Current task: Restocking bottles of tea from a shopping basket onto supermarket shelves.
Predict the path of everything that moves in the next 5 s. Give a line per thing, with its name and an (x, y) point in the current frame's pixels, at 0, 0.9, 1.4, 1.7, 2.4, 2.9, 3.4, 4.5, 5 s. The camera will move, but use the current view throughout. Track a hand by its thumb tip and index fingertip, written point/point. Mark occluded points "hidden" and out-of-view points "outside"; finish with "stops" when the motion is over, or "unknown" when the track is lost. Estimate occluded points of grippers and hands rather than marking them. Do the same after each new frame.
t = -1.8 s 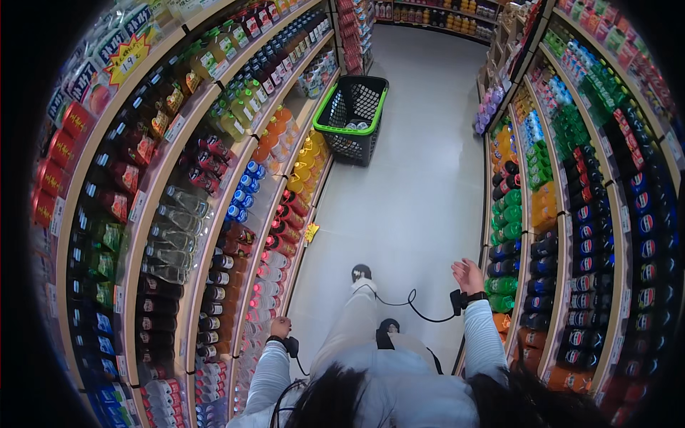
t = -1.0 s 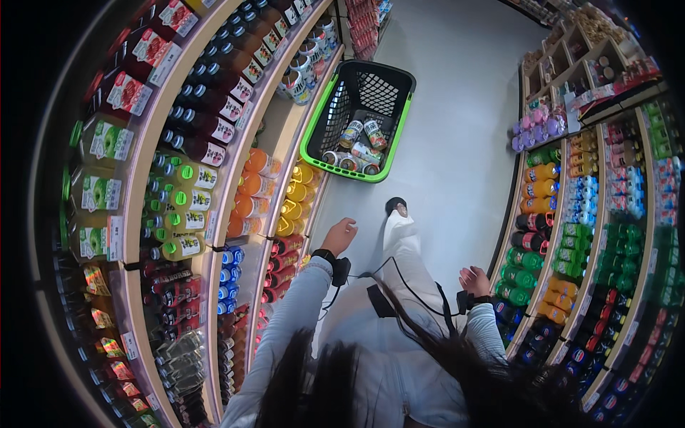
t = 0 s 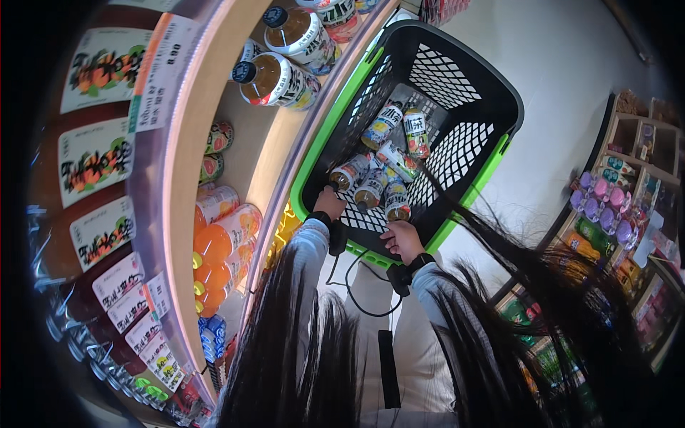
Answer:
iced tea bottle with black cap: (349, 172) (355, 172) (357, 177) (368, 193) (409, 191) (413, 204) (397, 190) (371, 207) (300, 209)
left hand: (342, 197)/(331, 184) (352, 185)/(338, 174) (354, 192)/(337, 192) (364, 210)/(349, 212) (416, 233)/(379, 178) (437, 236)/(390, 170) (375, 177)/(358, 147) (376, 221)/(332, 178) (304, 225)/(249, 204)
right hand: (389, 221)/(386, 223) (394, 196)/(392, 200) (403, 190)/(400, 194) (400, 175)/(386, 186) (441, 162)/(406, 164) (450, 203)/(416, 201) (452, 200)/(428, 188) (419, 192)/(409, 185) (332, 177)/(335, 168)

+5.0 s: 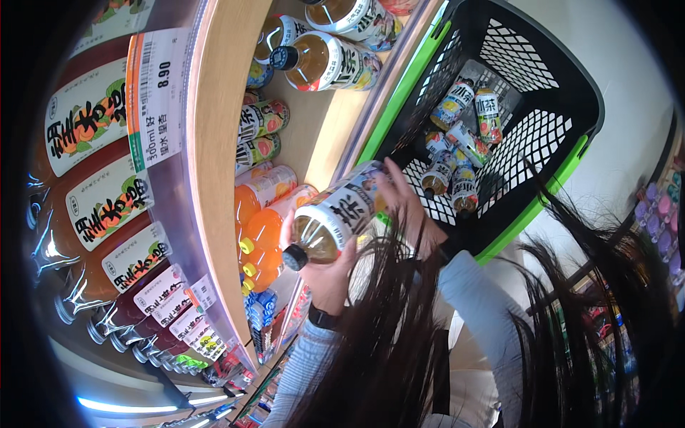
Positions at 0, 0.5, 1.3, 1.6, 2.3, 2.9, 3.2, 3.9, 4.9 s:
iced tea bottle with black cap: (340, 212) (293, 193) (283, 148) (283, 141) (267, 161) (257, 172) (254, 177) (247, 179) (247, 179)
left hand: (344, 231)/(287, 207) (315, 208)/(250, 194) (300, 153)/(245, 146) (288, 147)/(259, 139) (266, 161)/(226, 167) (249, 178)/(211, 181) (243, 180)/(207, 183) (273, 188)/(220, 200) (430, 185)/(425, 180)
right hand: (377, 174)/(382, 160) (330, 171)/(324, 147) (301, 170)/(305, 121) (300, 170)/(309, 119) (289, 181)/(289, 141) (278, 192)/(271, 160) (275, 192)/(270, 164) (317, 181)/(313, 164) (429, 190)/(431, 179)

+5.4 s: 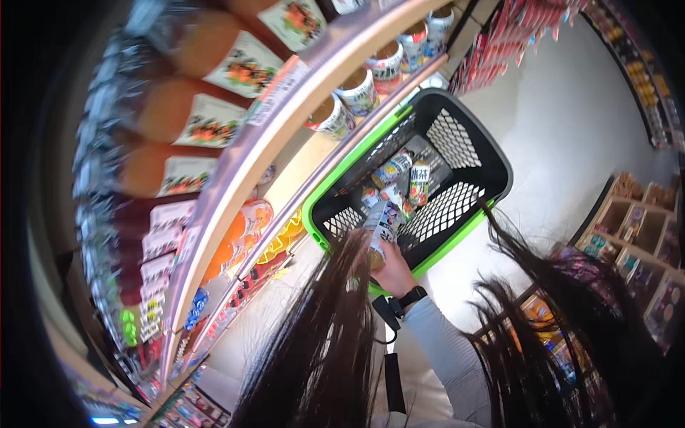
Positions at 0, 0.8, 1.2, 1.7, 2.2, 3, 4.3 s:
iced tea bottle with black cap: (382, 228) (287, 393) outside outside outside outside outside
left hand: (369, 237)/(361, 228) (320, 403)/(260, 389) outside outside outside outside outside/(417, 426)
right hand: (374, 243)/(374, 232) (296, 370)/(278, 376) outside outside outside outside outside

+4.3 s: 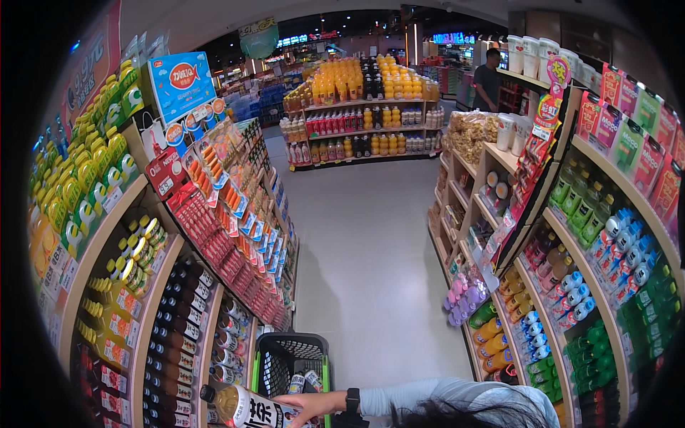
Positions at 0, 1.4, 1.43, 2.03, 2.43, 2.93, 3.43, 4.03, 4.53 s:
iced tea bottle with black cap: (257, 411) (230, 395) (228, 398) (222, 409) (224, 402) (226, 391) (230, 392) (243, 399) (270, 403)
left hand: (265, 426)/(261, 416) (197, 389)/(190, 382) (194, 391)/(187, 384) (183, 405)/(176, 397) (186, 398)/(179, 391) (184, 390)/(179, 376) (198, 401)/(192, 391) (224, 415)/(208, 404) (256, 418)/(242, 414)
right hand: (294, 427)/(265, 410) (262, 393)/(239, 382) (258, 391)/(237, 381) (254, 400)/(237, 393) (257, 394)/(240, 386) (260, 383)/(244, 379) (252, 363)/(238, 359) (251, 358)/(239, 355) (271, 367)/(265, 374)

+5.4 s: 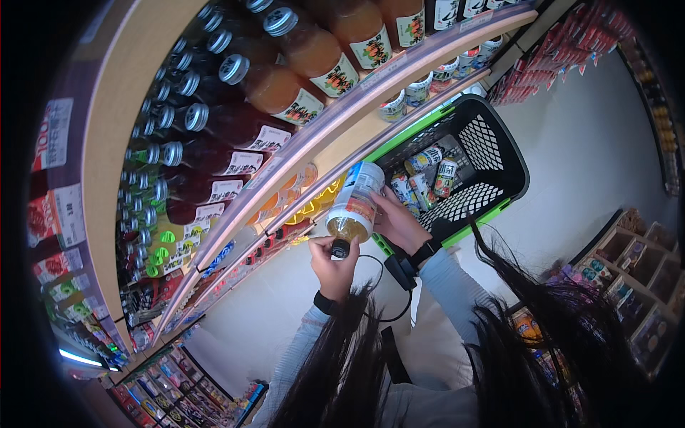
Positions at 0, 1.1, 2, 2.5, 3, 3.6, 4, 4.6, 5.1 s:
iced tea bottle with black cap: (355, 205) (343, 133) hidden hidden hidden hidden hidden hidden (300, 135)
left hand: (356, 236)/(334, 237) (327, 129)/(324, 128) (335, 124)/(329, 126) (324, 230)/(321, 218) (352, 278)/(349, 269) (376, 311)/(373, 303) (379, 319)/(377, 314) (361, 363)/(361, 362) (381, 230)/(381, 229)
right hand: (375, 193)/(369, 184) (340, 132)/(347, 124) (326, 117)/(335, 108) (406, 188)/(397, 185) (433, 212)/(422, 205) (451, 236)/(439, 237) (464, 237)/(453, 239) (459, 230)/(451, 232) (417, 221)/(420, 221)

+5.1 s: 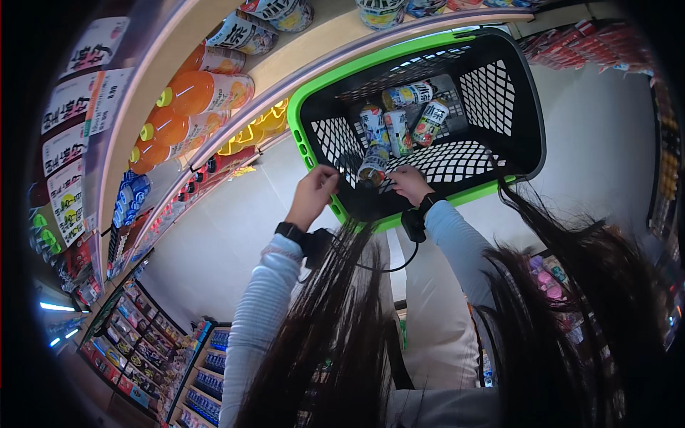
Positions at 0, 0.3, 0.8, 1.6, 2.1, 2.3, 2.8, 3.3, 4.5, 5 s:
iced tea bottle with black cap: (374, 166) (374, 172) (372, 166) (405, 202) (383, 345) (346, 379) outside outside outside outside
left hand: (335, 176)/(336, 175) (378, 148)/(375, 146) (373, 145)/(368, 144) (370, 150)/(359, 145) (320, 336)/(307, 283) (288, 375)/(266, 329) outside outside outside outside
right hand: (387, 171)/(391, 170) (363, 162)/(368, 160) (360, 166)/(389, 168) (420, 235)/(421, 186) (415, 373)/(402, 313) (383, 401)/(371, 359) outside unknown

